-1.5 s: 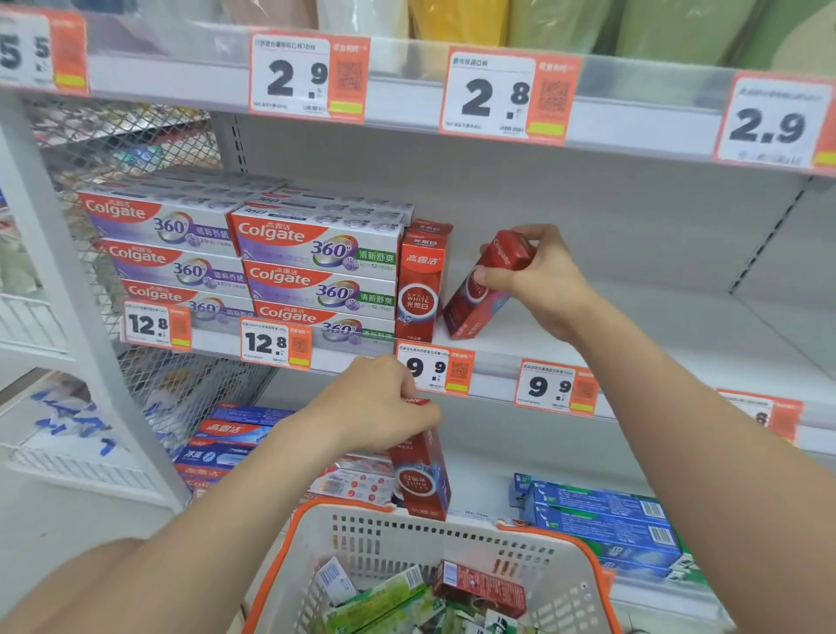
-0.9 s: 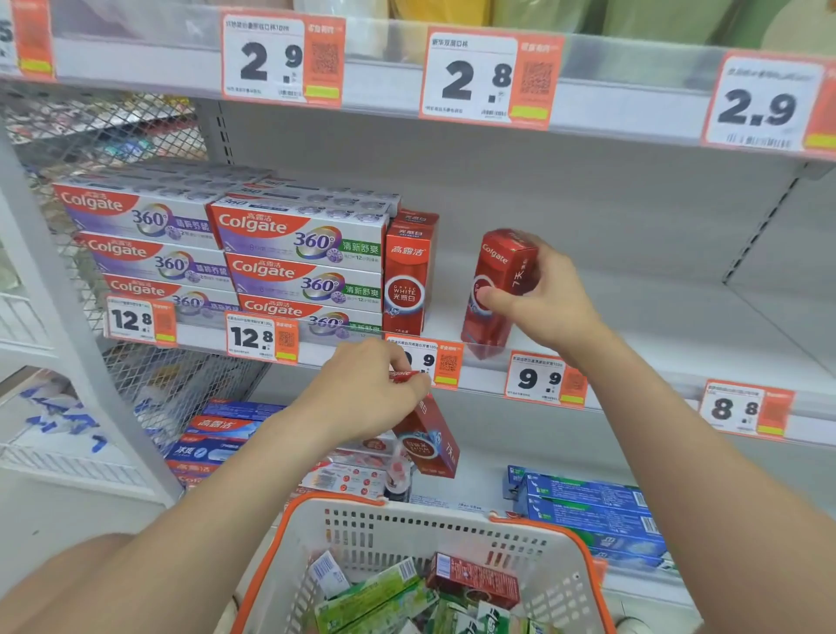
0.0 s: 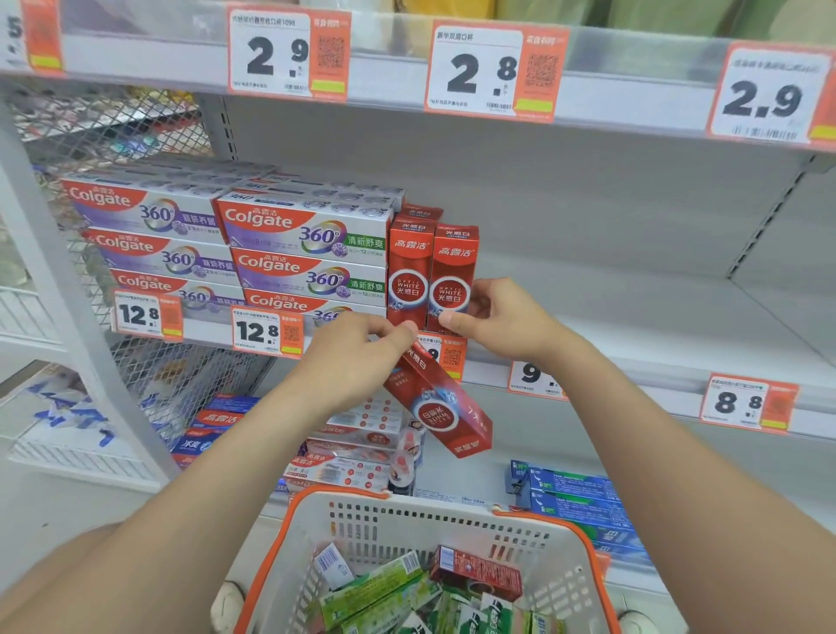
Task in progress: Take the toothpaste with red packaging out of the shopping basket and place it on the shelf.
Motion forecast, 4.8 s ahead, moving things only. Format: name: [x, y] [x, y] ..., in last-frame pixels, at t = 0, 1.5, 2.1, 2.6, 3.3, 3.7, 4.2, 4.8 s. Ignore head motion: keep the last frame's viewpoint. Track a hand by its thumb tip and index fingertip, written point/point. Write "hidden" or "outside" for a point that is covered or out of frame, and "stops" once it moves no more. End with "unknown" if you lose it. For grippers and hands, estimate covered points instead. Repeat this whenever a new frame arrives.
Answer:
red Colgate toothpaste box: [438, 401] [478, 252] [459, 221] stops
left hand: [413, 315]/[410, 353] [410, 308]/[403, 248] [407, 305]/[402, 229] [366, 300]/[359, 250] [110, 258]/[79, 242] [106, 243]/[79, 204] [105, 249]/[91, 209] [282, 391]/[286, 390]
right hand: [440, 320]/[447, 308] [484, 255]/[494, 219] [446, 306]/[468, 236] [429, 302]/[491, 247] [194, 211]/[193, 182] [202, 222]/[191, 189] [198, 222]/[194, 197] [305, 379]/[317, 389]

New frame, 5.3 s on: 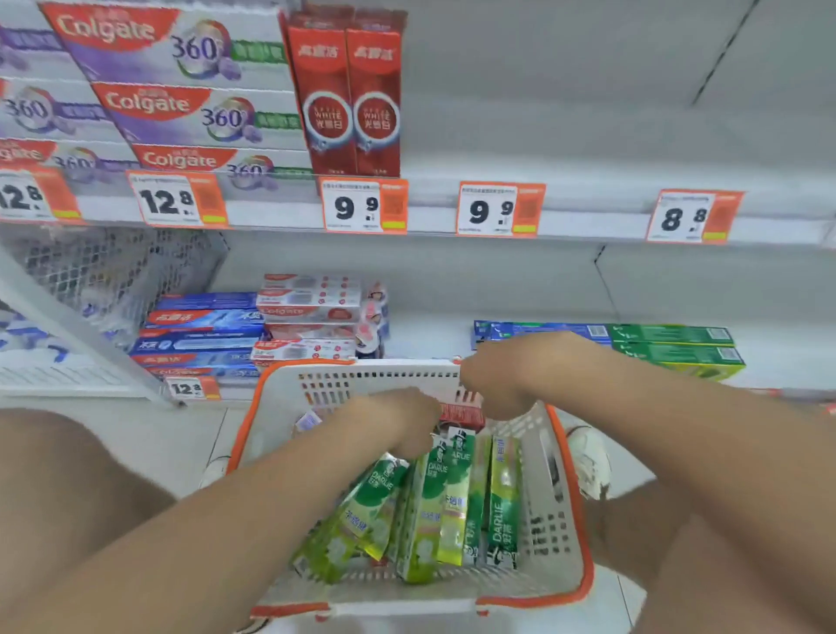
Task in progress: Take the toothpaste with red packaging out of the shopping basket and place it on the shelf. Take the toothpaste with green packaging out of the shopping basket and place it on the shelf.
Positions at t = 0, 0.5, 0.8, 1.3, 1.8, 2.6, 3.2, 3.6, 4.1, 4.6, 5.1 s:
red Colgate toothpaste box: [458, 417] [458, 417] [447, 421] [437, 387] [440, 269] [438, 72] [429, 113] [428, 113] [421, 118] stops
left hand: [419, 433]/[415, 434] [428, 430]/[430, 409] [421, 425]/[422, 406] [405, 352]/[406, 353] [411, 254]/[416, 269] [369, 94]/[362, 68] [336, 78]/outside [338, 103]/[351, 11] [390, 198]/[398, 194] [428, 456]/[418, 458] [478, 448]/[467, 430]
right hand: [492, 396]/[489, 395] [504, 386]/[493, 391] [498, 388]/[490, 395] [511, 361]/[500, 362] [472, 264]/[479, 244] [437, 113]/[446, 55] [410, 158]/[412, 93] [398, 164]/[400, 110] [432, 164]/[449, 130] [498, 404]/[519, 411] [508, 379]/[510, 378]

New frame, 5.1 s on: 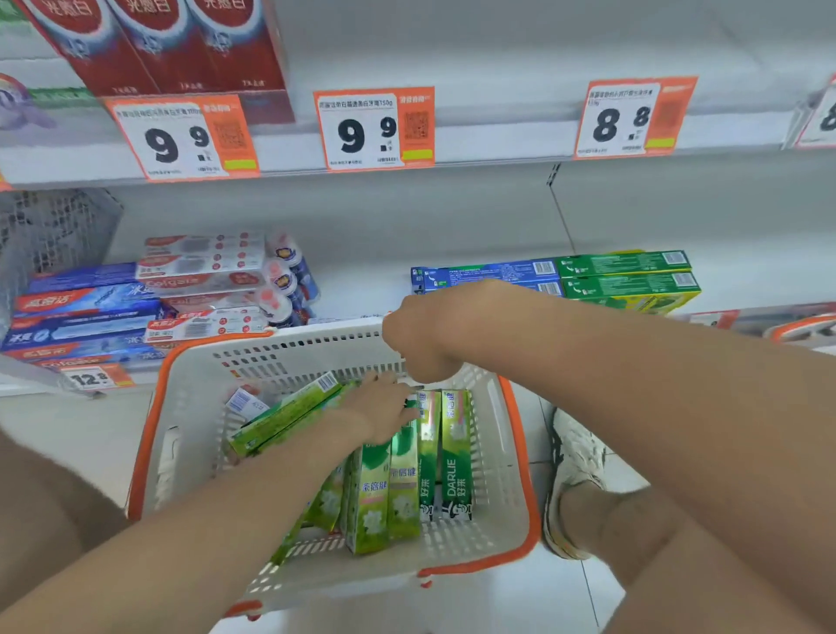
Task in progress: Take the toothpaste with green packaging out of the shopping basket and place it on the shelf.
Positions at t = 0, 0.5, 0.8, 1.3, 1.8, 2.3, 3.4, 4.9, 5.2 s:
green Darlie toothpaste box: [371, 486] [371, 486] [371, 497] [389, 490] [415, 435] [309, 244] [272, 195] outside [406, 4]
green Darlie toothpaste box: hidden hidden hidden [354, 512] [377, 454] [331, 351] outside [413, 54] [413, 54]
left hand: [415, 411]/[407, 391] [387, 446]/[389, 394] [384, 453]/[374, 405] [404, 468]/[381, 438] [401, 414]/[369, 418] [320, 233]/[324, 269] outside/[213, 21] [375, 166]/[351, 39] [362, 160]/[348, 89]
right hand: [417, 347]/[419, 346] [402, 363]/[390, 355] [395, 382]/[376, 365] [438, 374]/[408, 358] [476, 353]/[462, 352] [350, 393]/[341, 265] outside [377, 8]/outside [395, 17]/[382, 2]

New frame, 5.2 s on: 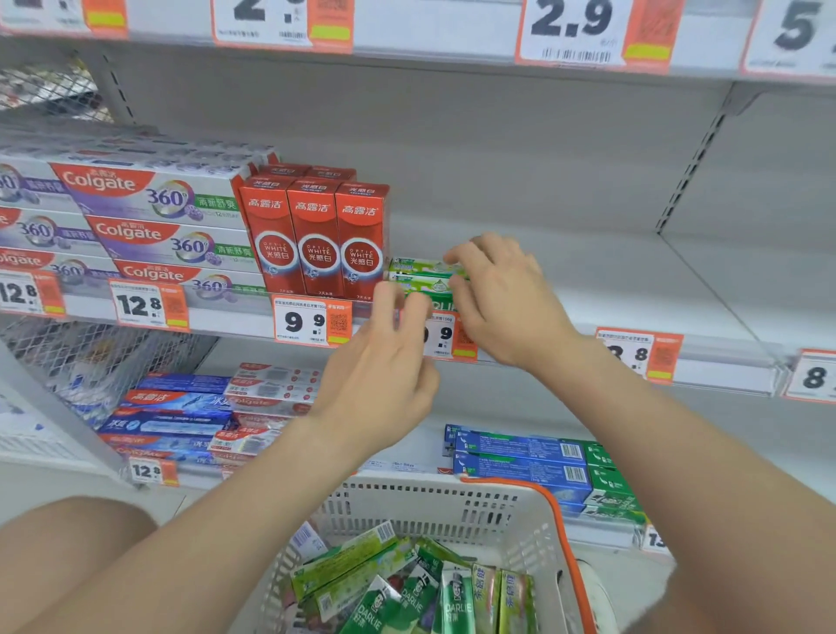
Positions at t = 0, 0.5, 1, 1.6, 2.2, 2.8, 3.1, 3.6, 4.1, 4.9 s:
green Darlie toothpaste box: [342, 558] [342, 558] [368, 552] [409, 520] [478, 390] [455, 382] [486, 385] [453, 423] [465, 389] [421, 441]
green Darlie toothpaste box: [364, 578] [364, 578] [385, 576] [407, 584] [414, 409] [358, 450] [391, 466] [400, 446] [395, 418] [393, 386]
left hand: [424, 360]/[423, 317] [366, 610]/[346, 604] [339, 622]/[345, 540] [390, 483]/[373, 483] [387, 352]/[402, 342] [375, 349]/[380, 364] [390, 386]/[394, 382] [368, 376]/[395, 382] [371, 366]/[385, 373] [323, 345]/[354, 365]
right hand: [461, 281]/[454, 267] [444, 540]/[447, 552] [453, 514]/[436, 504] [464, 571]/[422, 463] [429, 384]/[432, 370] [448, 342]/[448, 348] [460, 345]/[463, 344] [408, 416]/[430, 383] [444, 339]/[512, 276] [454, 461]/[479, 421]

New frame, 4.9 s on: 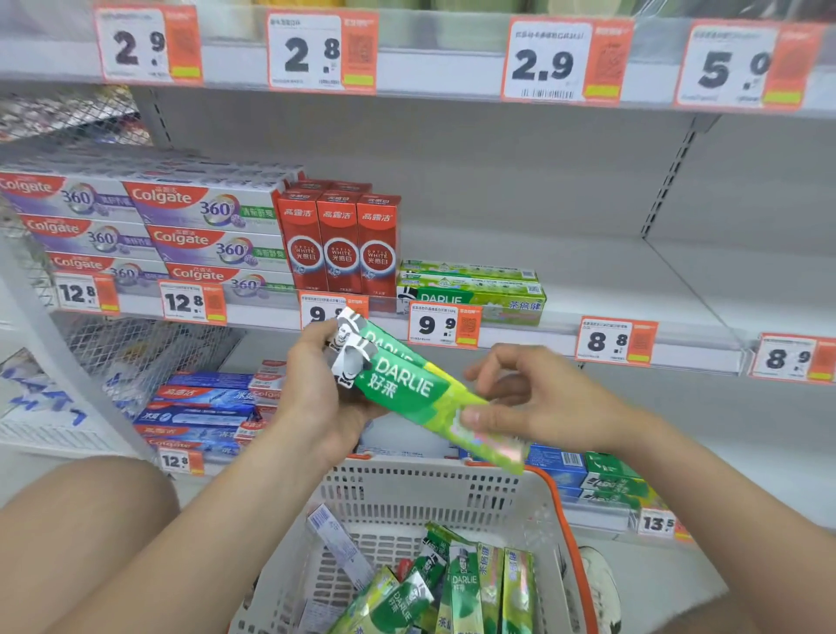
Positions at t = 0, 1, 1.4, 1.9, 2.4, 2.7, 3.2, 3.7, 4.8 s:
green Darlie toothpaste box: [431, 399] [500, 236] [459, 250] [458, 260] [450, 259] [464, 258] stops
green Darlie toothpaste box: [408, 357] [503, 200] [449, 228] [438, 247] [442, 247] [461, 245] stops
green Darlie toothpaste box: [519, 591] [519, 591] [519, 591] [519, 591] [519, 591] [519, 591] [519, 591] [519, 591] [545, 599]
green Darlie toothpaste box: [490, 588] [490, 588] [490, 588] [490, 588] [490, 588] [490, 588] [490, 588] [490, 588] [476, 602]
left hand: [349, 326]/[375, 341] [454, 328]/[455, 297] [447, 331]/[447, 274] [445, 339]/[446, 271] [447, 341]/[448, 272] [444, 343]/[445, 278] [466, 534]/[450, 530] [501, 562]/[492, 523] [502, 551]/[507, 507]
right hand: [459, 417]/[479, 389] [513, 257]/[515, 197] [468, 260]/[457, 217] [437, 243]/[469, 246] [457, 242]/[469, 240] [475, 232]/[481, 231] [538, 517]/[531, 515] [526, 496]/[516, 488] [540, 514]/[518, 473]

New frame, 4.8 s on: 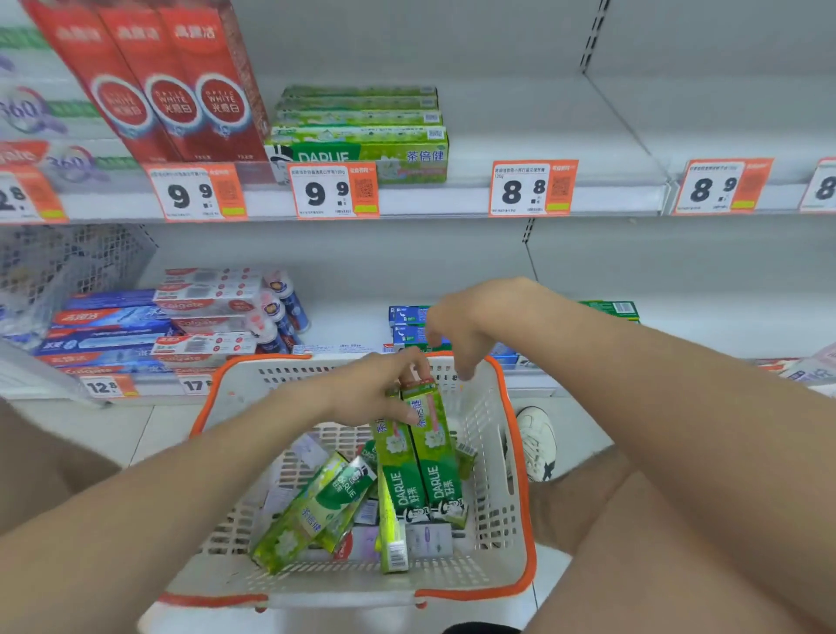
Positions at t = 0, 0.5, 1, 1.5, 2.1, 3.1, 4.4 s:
green Darlie toothpaste box: [436, 451] [363, 288] [403, 208] [361, 233] [343, 249] [351, 84] [347, 92]
green Darlie toothpaste box: [401, 464] [320, 319] [294, 237] [324, 249] [336, 204] [321, 49] [347, 63]
left hand: [422, 418]/[429, 379] [300, 192]/[297, 153] [301, 218]/[309, 193] [348, 276]/[346, 241] [309, 283]/[323, 172] [324, 203]/[316, 125] [385, 457]/[365, 445]
right hand: [457, 379]/[440, 346] [313, 295]/[315, 255] [400, 72]/[398, 110] [381, 106]/[390, 123] [352, 281]/[344, 173] [326, 86]/[343, 46] [411, 373]/[414, 380]

